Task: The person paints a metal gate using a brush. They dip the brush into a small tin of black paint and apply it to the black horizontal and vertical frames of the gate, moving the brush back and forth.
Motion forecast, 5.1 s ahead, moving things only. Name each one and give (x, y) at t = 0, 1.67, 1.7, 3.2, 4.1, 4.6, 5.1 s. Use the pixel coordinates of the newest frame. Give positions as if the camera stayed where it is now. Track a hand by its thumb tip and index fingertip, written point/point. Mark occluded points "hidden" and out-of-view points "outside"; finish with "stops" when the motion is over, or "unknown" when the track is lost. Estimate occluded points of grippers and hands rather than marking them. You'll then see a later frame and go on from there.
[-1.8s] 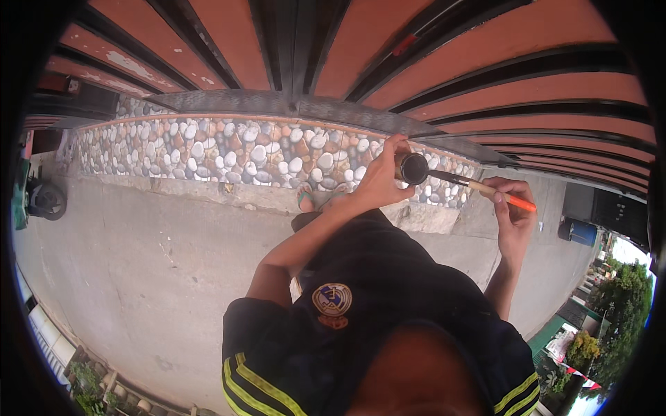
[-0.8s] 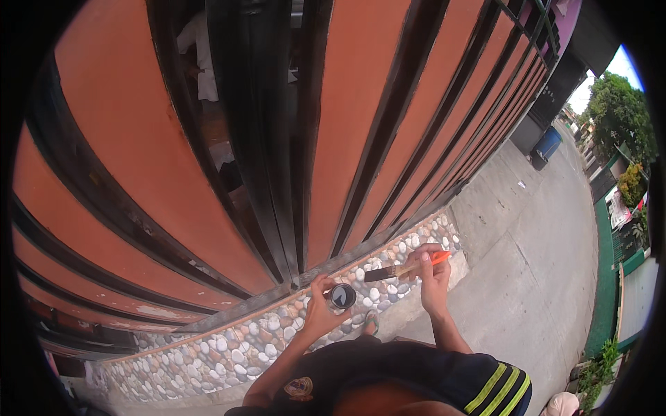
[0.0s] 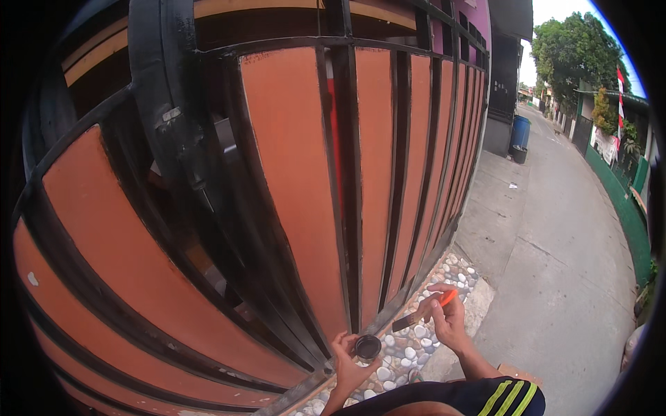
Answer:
small tin of black paint: (366, 348) (376, 340) (375, 342) (424, 303) (419, 297) stops
paintbrush with orange-tipped handle: (425, 311) (432, 304) (430, 305) (472, 116) (467, 98) (475, 101) (476, 85)
left hand: (380, 357)/(345, 332) (388, 350)/(354, 322) (385, 351)/(351, 322) (435, 307)/(403, 292) (430, 302)/(399, 287) stops
right hand: (430, 302)/(429, 289) (447, 296)/(442, 283) (444, 296)/(439, 284) (478, 111)/(473, 114) (472, 91)/(470, 96) (483, 98)/(479, 102) (481, 84)/(477, 86)

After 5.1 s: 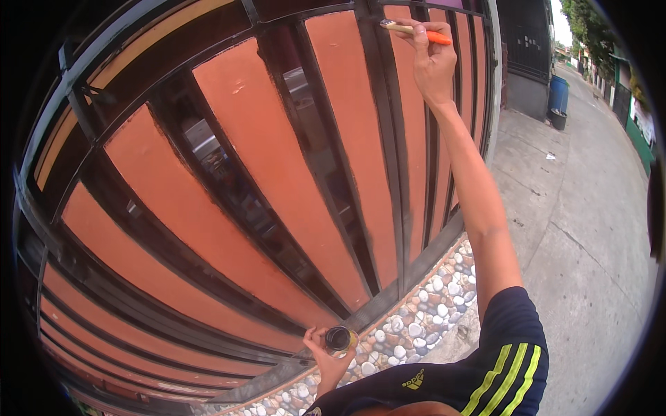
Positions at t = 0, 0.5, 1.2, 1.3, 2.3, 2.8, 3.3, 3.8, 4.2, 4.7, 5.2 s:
small tin of black paint: (339, 339) (340, 339) (337, 337) (338, 338) (338, 333) (337, 331) (340, 330) (339, 333) (344, 328) (385, 312) (398, 323)
paintbrush with orange-tipped handle: (410, 31) (404, 36) (413, 30) (424, 25) outside outside (416, 6) (407, 35) (429, 146) (399, 295) (407, 316)
left hand: (352, 346)/(314, 327) (354, 344)/(315, 327) (352, 342)/(313, 324) (353, 342)/(313, 325) (353, 339)/(313, 321) (352, 338)/(313, 319) (353, 338)/(314, 317) (353, 339)/(314, 319) (358, 335)/(317, 313) (397, 321)/(353, 293) (409, 334)/(367, 301)
right hand: (417, 28)/(416, 32) (408, 20)/(410, 28) (417, 14)/(418, 22) (432, 10)/(429, 16) outside outside outside/(421, 1) (422, 26)/(418, 33) (452, 113)/(439, 113) (387, 289)/(390, 277) (397, 313)/(400, 299)

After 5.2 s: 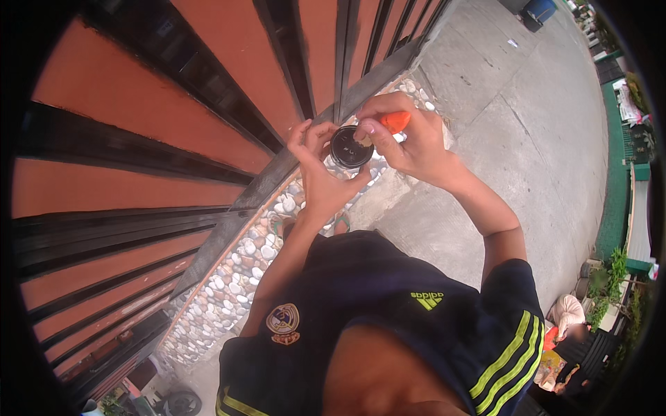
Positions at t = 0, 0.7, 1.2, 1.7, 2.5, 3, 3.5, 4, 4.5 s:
small tin of black paint: (351, 148) (358, 154) (353, 148) (345, 137) (349, 129) (345, 134) (307, 149) (299, 149) hidden
paintbrush with orange-tipped handle: (375, 131) (393, 162) (415, 132) (409, 114) (403, 114) (432, 58) hidden hidden hidden
left hand: (365, 163)/(309, 119) (372, 171)/(329, 120) (365, 161)/(321, 113) (361, 150)/(314, 107) (364, 143)/(318, 97) (357, 148)/(311, 106) (323, 161)/(273, 130) (315, 160)/(266, 132) unknown
right hand: (359, 127)/(363, 107) (384, 166)/(383, 151) (456, 114)/(428, 109) (448, 83)/(427, 84) (428, 94)/(401, 85) (485, 35)/(452, 40) unknown

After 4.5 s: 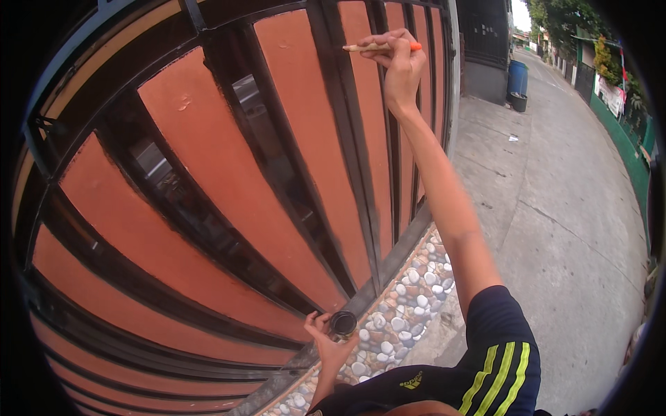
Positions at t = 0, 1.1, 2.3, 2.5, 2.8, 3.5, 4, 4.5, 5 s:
paintbrush with orange-tipped handle: (373, 48) (384, 81) (370, 102) (386, 120) (376, 122) (377, 120) (373, 120) (372, 106) (366, 94)
right hand: (394, 36)/(378, 42) (409, 65)/(391, 73) (396, 95)/(379, 103) (401, 106)/(384, 113) (393, 110)/(377, 118) (379, 123)/(378, 118) (372, 127)/(369, 119) (372, 115)/(368, 107) (364, 96)/(360, 87)

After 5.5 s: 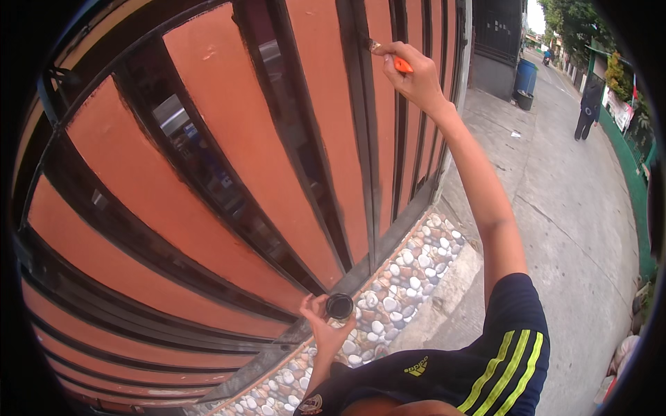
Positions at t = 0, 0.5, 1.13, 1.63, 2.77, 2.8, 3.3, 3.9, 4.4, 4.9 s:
small tin of black paint: (339, 308) (335, 317) (318, 335) (266, 354) (220, 360) (218, 361) (219, 361) (220, 366) (218, 364) (228, 360)
paintbrush with orange-tipped handle: (386, 55) (381, 115) (407, 285) (399, 286) (159, 290) (152, 290) (44, 218) (64, 218) (72, 220) (78, 215)
left hand: (354, 316)/(311, 293) (350, 324)/(306, 304) (336, 341)/(288, 323) (283, 364)/(244, 337) (233, 372)/(203, 340) (230, 372)/(202, 340) (229, 374)/(203, 339) (231, 377)/(205, 343) (230, 377)/(203, 341) (242, 371)/(207, 338)
right hand: (388, 57)/(386, 51) (385, 119)/(385, 115) (429, 267)/(420, 273) (417, 282)/(404, 283) (169, 307)/(160, 311) (163, 305)/(153, 310) (50, 215)/(39, 212) (77, 212)/(56, 225) (85, 219)/(64, 231) (94, 228)/(80, 235)

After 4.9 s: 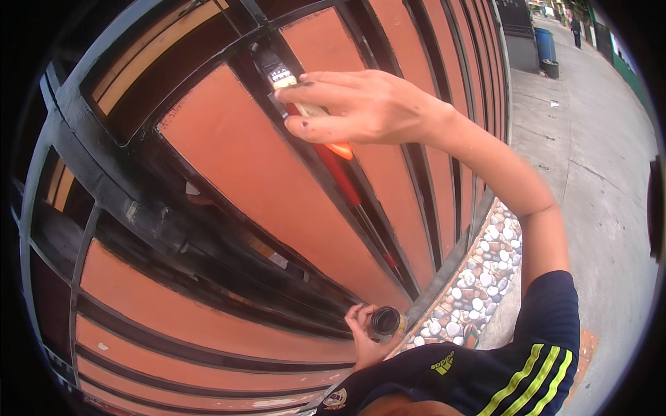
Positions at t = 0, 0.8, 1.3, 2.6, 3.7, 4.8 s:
small tin of black paint: (386, 322) (397, 314) (400, 310) (401, 308) (396, 300) (409, 311)
paintbrush with orange-tipped handle: (301, 102) (297, 97) (306, 74) (343, 53) (335, 67) (301, 54)
left hand: (402, 332)/(361, 304) (414, 318)/(366, 303) (415, 314)/(369, 299) (416, 313)/(370, 297) (413, 309)/(370, 287) (423, 322)/(388, 291)
right hand: (315, 123)/(299, 123) (301, 112)/(291, 112) (302, 89)/(290, 81) (330, 56)/(322, 49) (326, 74)/(320, 63) (276, 53)/(283, 38)

